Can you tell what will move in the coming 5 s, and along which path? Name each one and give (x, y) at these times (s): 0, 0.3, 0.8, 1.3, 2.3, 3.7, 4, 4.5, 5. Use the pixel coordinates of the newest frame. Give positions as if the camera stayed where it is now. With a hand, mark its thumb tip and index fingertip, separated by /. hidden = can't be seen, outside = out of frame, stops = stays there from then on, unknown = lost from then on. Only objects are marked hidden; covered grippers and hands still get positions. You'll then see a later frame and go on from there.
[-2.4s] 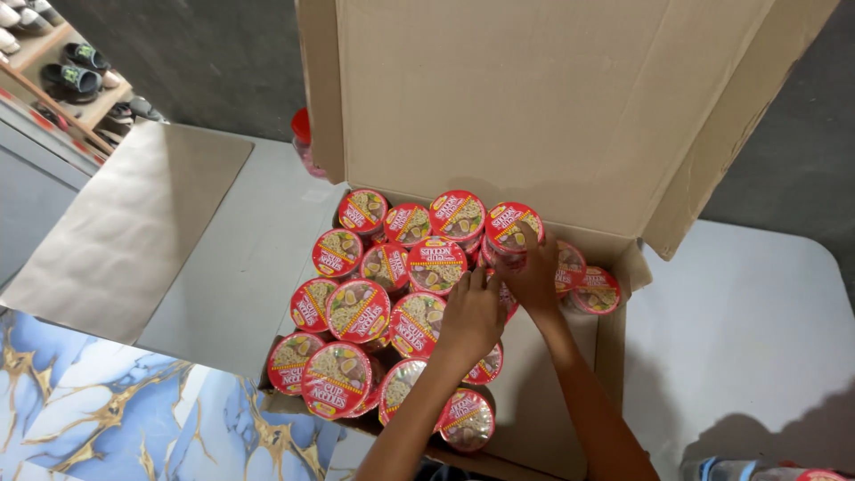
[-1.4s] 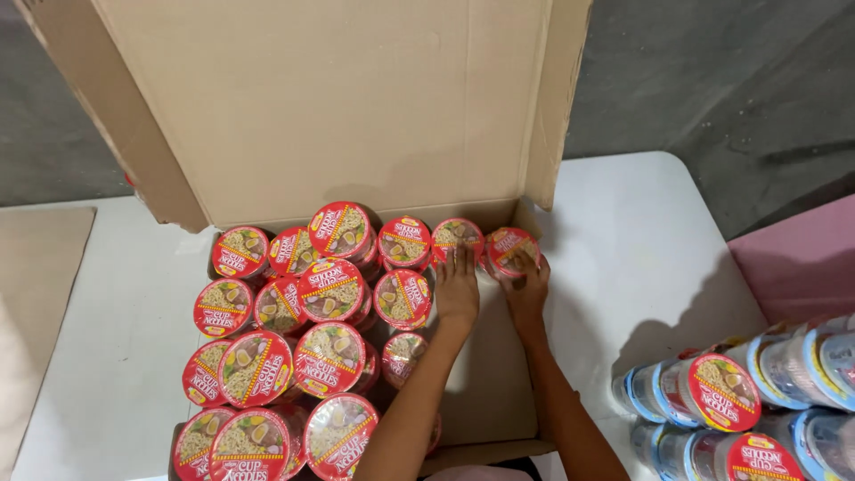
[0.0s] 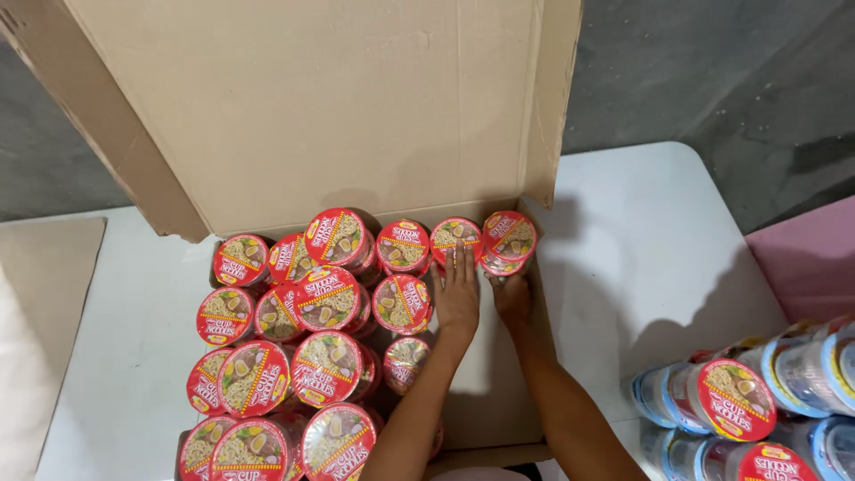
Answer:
red Cup Noodles cup: (428, 439) (428, 439) (428, 439) (428, 439) (439, 455) (433, 377) (428, 369) stops
left hand: (471, 283)/(467, 246) (472, 289)/(468, 249) (480, 338)/(458, 292) (410, 429)/(401, 392) outside (482, 452)/(469, 396) (540, 466)/(534, 404) outside/(752, 473) outside
right hand: (488, 273)/(500, 259) (492, 285)/(504, 284) (483, 316)/(483, 309) (456, 393)/(457, 369) (455, 457)/(458, 432) (470, 380)/(472, 372) (540, 412)/(549, 382) outside outside

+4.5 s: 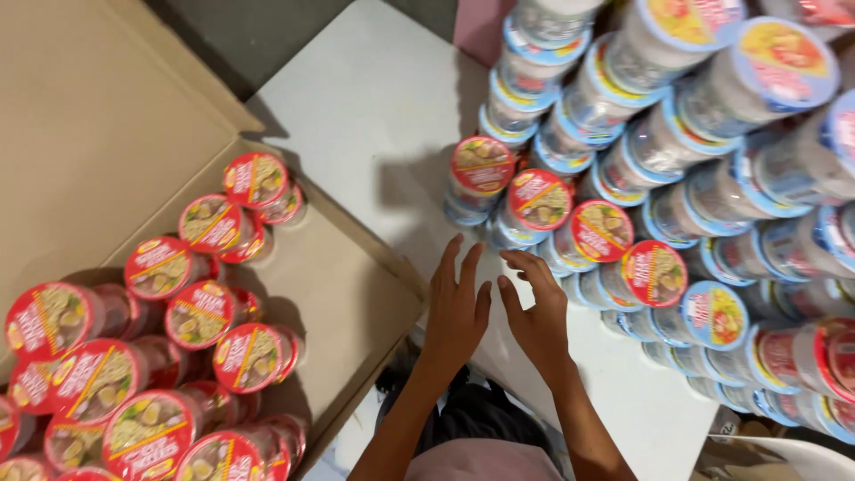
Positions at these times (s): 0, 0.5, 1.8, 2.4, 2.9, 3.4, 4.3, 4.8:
red Cup Noodles cup: (831, 361) (831, 361) outside (555, 280) (356, 328) (329, 385) (332, 393) hidden
red Cup Noodles cup: hidden outside outside (844, 316) (505, 333) (376, 339) (355, 339) (363, 367)
left hand: (485, 286)/(477, 243) (677, 281)/(692, 237) outside (625, 341)/(575, 290) (376, 360)/(292, 343) (353, 402)/(316, 354) (353, 399)/(336, 378) (348, 403)/(328, 379)
right hand: (500, 278)/(503, 252) (744, 292)/(768, 277) outside (844, 350)/outside (512, 365)/(524, 315) (393, 368)/(391, 309) (365, 343)/(334, 315) (364, 366)/(343, 358)

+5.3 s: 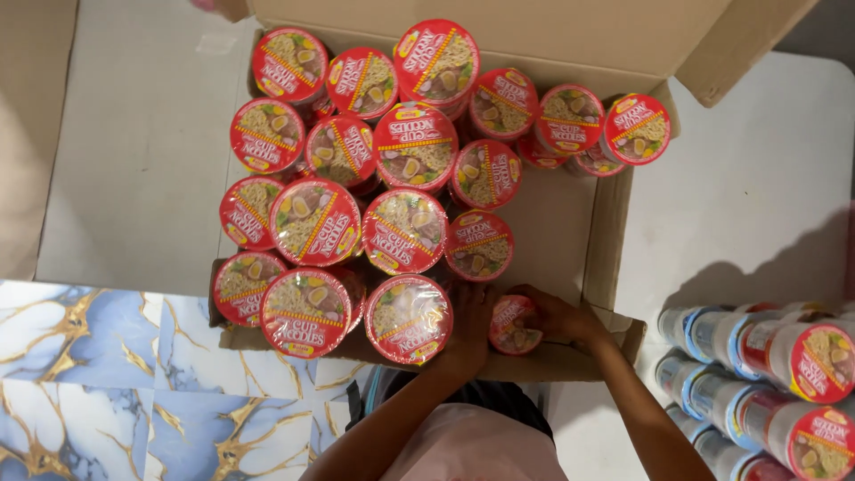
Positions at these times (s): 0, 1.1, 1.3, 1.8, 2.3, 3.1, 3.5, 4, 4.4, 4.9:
red Cup Noodles cup: (514, 325) (534, 292) stops
red Cup Noodles cup: hidden hidden outside outside outside outside outside (585, 417) (519, 357) (539, 345)
red Cup Noodles cup: hidden hidden hidden outside outside outside outside outside (644, 419) (655, 342)
left hand: (485, 317)/(493, 291) (673, 400)/(694, 386) (742, 460)/(760, 456) outside outside outside outside outside/(598, 403) (564, 432)/(517, 338) (564, 411)/(531, 316)
right hand: (517, 322)/(507, 294) (710, 418)/(714, 406) outside/(788, 479) outside outside outside outside outside (600, 446)/(649, 407) (603, 366)/(667, 339)

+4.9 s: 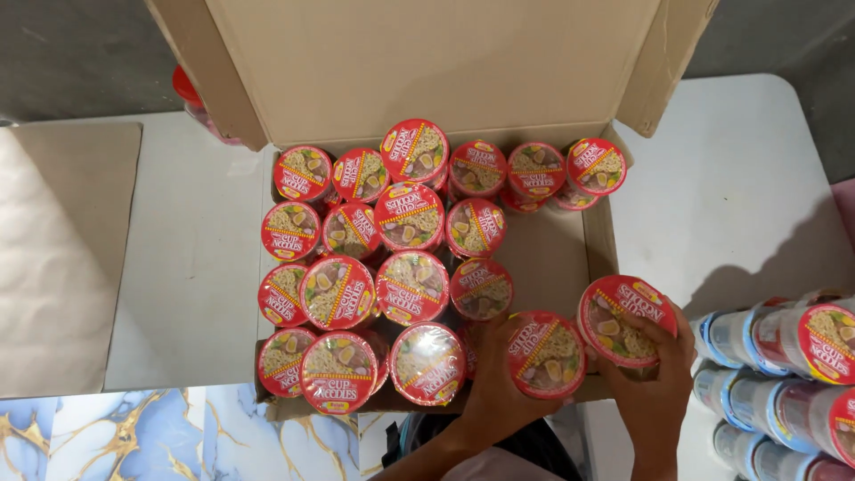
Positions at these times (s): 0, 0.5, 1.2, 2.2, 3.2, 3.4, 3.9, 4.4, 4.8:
red Cup Noodles cup: (542, 357) (529, 356) (508, 337) (473, 288) (462, 273) (476, 224) stops
red Cup Noodles cup: (624, 323) (523, 233) (486, 183) stops
left hand: (569, 405)/(519, 323) (553, 398)/(506, 318) (534, 370)/(479, 304) (511, 324)/(504, 275) (542, 333)/(549, 275) (595, 356)/(609, 321) (831, 477)/outside outside outside
right hand: (590, 355)/(631, 318) (507, 269)/(526, 227) (496, 256)/(521, 204) (494, 279)/(495, 259) (553, 273)/(546, 251) (629, 312)/(621, 285) outside outside outside

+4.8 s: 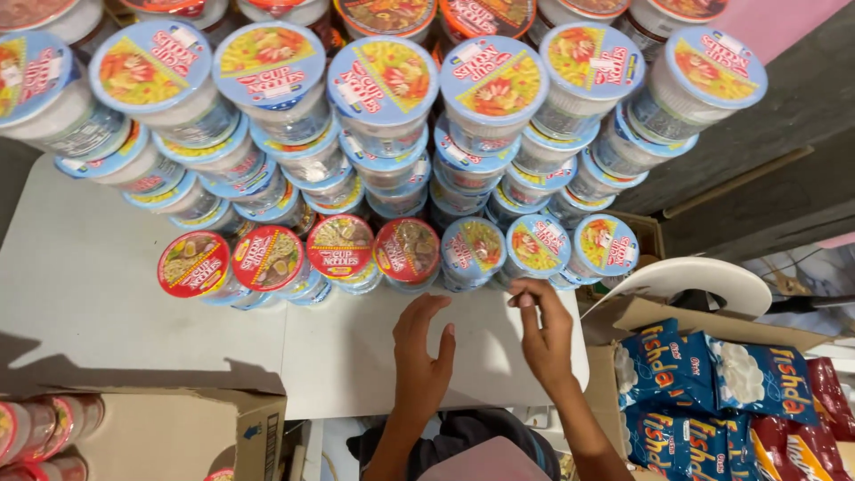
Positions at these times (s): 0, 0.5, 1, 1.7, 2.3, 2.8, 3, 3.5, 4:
red Cup Noodles cup: (406, 254) (406, 254) (406, 254) (393, 270) (386, 301) (302, 416) (278, 464) outside outside
red Cup Noodles cup: (342, 250) (342, 250) (342, 250) (342, 250) (342, 250) (342, 250) (331, 277) (359, 285) (383, 308)
left hand: (449, 327)/(444, 301) (511, 320)/(510, 294) (504, 315)/(502, 288) (381, 321)/(346, 292) (401, 350)/(335, 311) (319, 461)/(238, 412) outside/(200, 476) outside outside
right hand: (520, 297)/(514, 287) (601, 276)/(622, 258) (590, 270)/(617, 253) (393, 305)/(395, 244) (389, 341)/(387, 296) (329, 322)/(329, 279) (312, 327)/(319, 282) (321, 352)/(332, 318) (333, 386)/(346, 373)

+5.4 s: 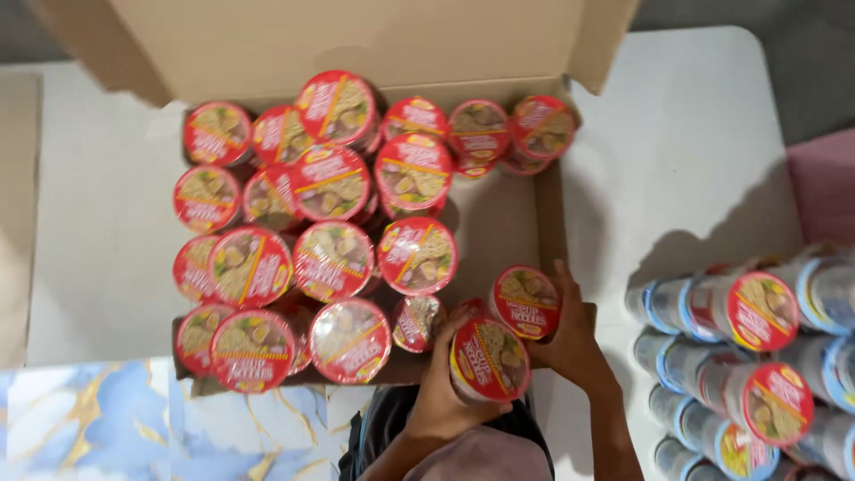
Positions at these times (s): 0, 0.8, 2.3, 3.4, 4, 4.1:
red Cup Noodles cup: (488, 361) (425, 410) (468, 340) (496, 329) stops
red Cup Noodles cup: (525, 303) (416, 331) (405, 333) (435, 340) stops
left hand: (508, 405)/(460, 313) (454, 454)/(391, 373) (431, 361)/(406, 309) (617, 351)/(653, 296) (755, 337)/(809, 262) (755, 344)/(820, 265)
right hand: (513, 338)/(566, 262) (436, 377)/(417, 340) (473, 316)/(462, 306) (648, 346)/(651, 322) (734, 390)/(807, 395) (719, 386)/(799, 391)

